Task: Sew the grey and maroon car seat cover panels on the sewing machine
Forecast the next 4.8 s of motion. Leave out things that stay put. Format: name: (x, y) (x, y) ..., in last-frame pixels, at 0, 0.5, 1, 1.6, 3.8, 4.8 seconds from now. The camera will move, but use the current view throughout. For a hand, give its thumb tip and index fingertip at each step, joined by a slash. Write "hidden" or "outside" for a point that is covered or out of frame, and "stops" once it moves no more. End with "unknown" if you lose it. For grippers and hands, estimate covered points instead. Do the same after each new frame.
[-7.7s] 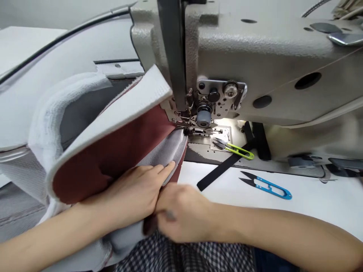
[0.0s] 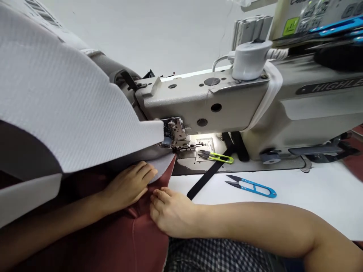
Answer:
grey and maroon car seat cover: (85, 151) (93, 160) (90, 159) (102, 153) (80, 172) (100, 160)
left hand: (143, 182)/(155, 176) (154, 186)/(161, 189) (156, 175)/(164, 178) (165, 165)/(169, 168) unknown
right hand: (154, 216)/(150, 205) (157, 213)/(153, 201) (164, 199)/(160, 190) (168, 182)/(165, 178) (172, 185)/(164, 178) (172, 182)/(165, 175)

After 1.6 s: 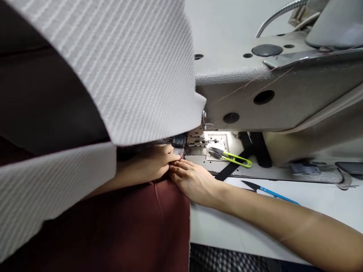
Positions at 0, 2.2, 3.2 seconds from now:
grey and maroon car seat cover: (96, 144) (68, 166) (94, 151)

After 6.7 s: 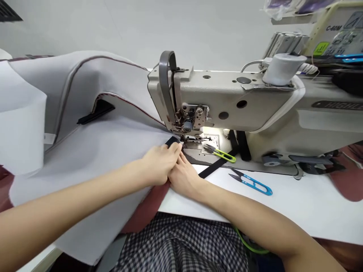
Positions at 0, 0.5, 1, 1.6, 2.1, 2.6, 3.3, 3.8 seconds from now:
grey and maroon car seat cover: (94, 144) (100, 144) (106, 143) (108, 145) (110, 146) (108, 144) (110, 148) (110, 142)
left hand: (168, 171)/(183, 150) (170, 155)/(176, 151) (172, 156)/(175, 159) (171, 154)/(175, 156) (176, 151)/(181, 149) (164, 170)/(178, 160) (169, 165)/(177, 161) (172, 157)/(179, 156)
right hand: (166, 175)/(163, 168) (169, 174)/(164, 167) (170, 176)/(167, 168) (164, 186)/(162, 176) (168, 180)/(166, 175) (154, 207)/(154, 205) (155, 204)/(157, 204) (162, 195)/(163, 195)

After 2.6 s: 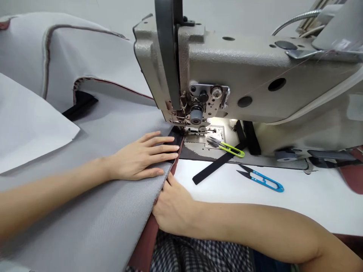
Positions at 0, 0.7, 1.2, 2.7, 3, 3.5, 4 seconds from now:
grey and maroon car seat cover: (85, 140) (90, 145) (89, 137) (85, 135) (85, 133) (87, 130) (87, 131)
left hand: (163, 169)/(179, 157) (168, 162)/(178, 157) (172, 153)/(180, 151) (170, 148)/(180, 146) (170, 146)/(181, 145) (171, 142)/(181, 140) (172, 143)/(182, 140)
right hand: (153, 210)/(153, 207) (154, 206)/(156, 205) (161, 196)/(162, 195) (155, 195)/(148, 189) (156, 190)/(149, 185) (159, 182)/(155, 182) unknown

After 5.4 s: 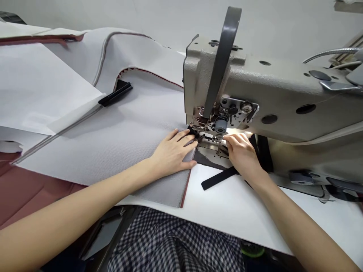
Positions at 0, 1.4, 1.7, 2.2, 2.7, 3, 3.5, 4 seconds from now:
grey and maroon car seat cover: (99, 125) (112, 119) (117, 114) (121, 111) (119, 109) (108, 104) (105, 97) (103, 92)
left hand: (195, 161)/(196, 144) (183, 175)/(192, 168) (186, 163)/(194, 159) (179, 155)/(190, 157) (178, 161)/(190, 166) (178, 159)/(189, 161) (184, 139)/(194, 142) (187, 134)/(194, 136)
right hand: (230, 142)/(221, 140) (142, 208)/(142, 188) (146, 192)/(147, 172) (149, 173)/(153, 158) (150, 191)/(155, 179) (202, 163)/(192, 159) (207, 150)/(197, 143) (207, 148)/(197, 146)

